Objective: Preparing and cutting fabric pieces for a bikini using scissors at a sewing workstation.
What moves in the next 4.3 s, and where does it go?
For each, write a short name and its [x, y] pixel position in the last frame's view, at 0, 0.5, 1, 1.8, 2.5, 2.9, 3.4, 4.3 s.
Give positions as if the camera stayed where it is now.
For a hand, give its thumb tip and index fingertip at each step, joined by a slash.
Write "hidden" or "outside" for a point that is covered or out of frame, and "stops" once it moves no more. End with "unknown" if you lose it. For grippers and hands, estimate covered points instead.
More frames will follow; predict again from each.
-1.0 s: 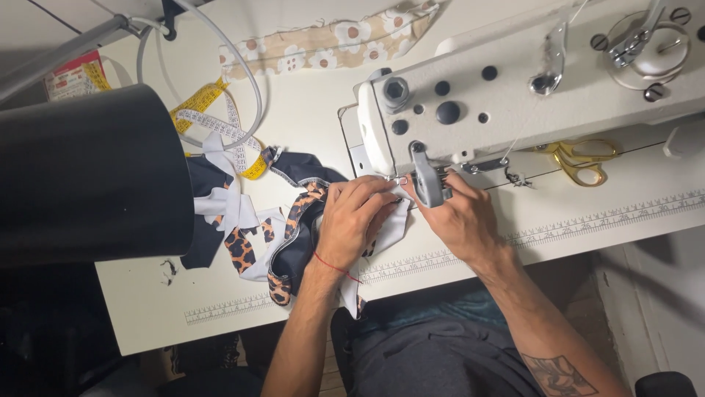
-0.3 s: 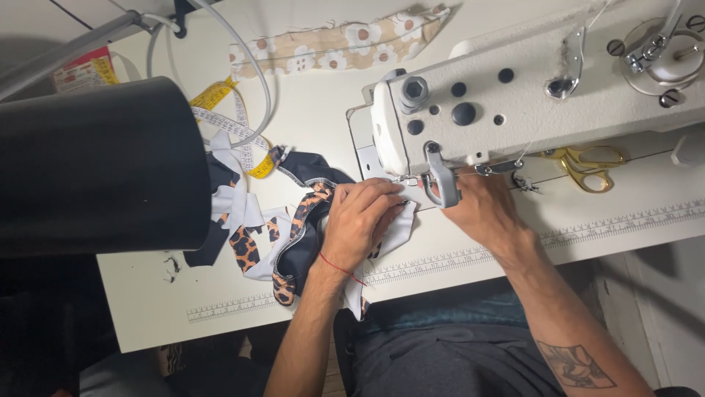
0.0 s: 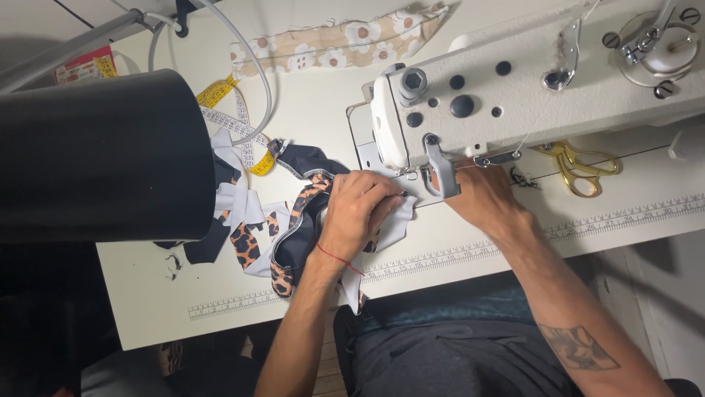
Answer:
navy, leopard-print and white bikini piece: [310, 221] [313, 217] [309, 222] [310, 208] [310, 200] stops
left hand: [398, 196]/[398, 195] [402, 213]/[403, 208] [386, 218]/[386, 213] [390, 185]/[375, 181] [398, 183]/[377, 189] [415, 210]/[409, 207] [399, 207]/[398, 201] [395, 203]/[395, 200]
right hand: [443, 174]/[449, 196] [405, 226]/[399, 210] [392, 230]/[399, 217] [405, 204]/[417, 203] [415, 216]/[407, 204] [420, 220]/[422, 210] [420, 219]/[421, 213] [424, 221]/[426, 210]

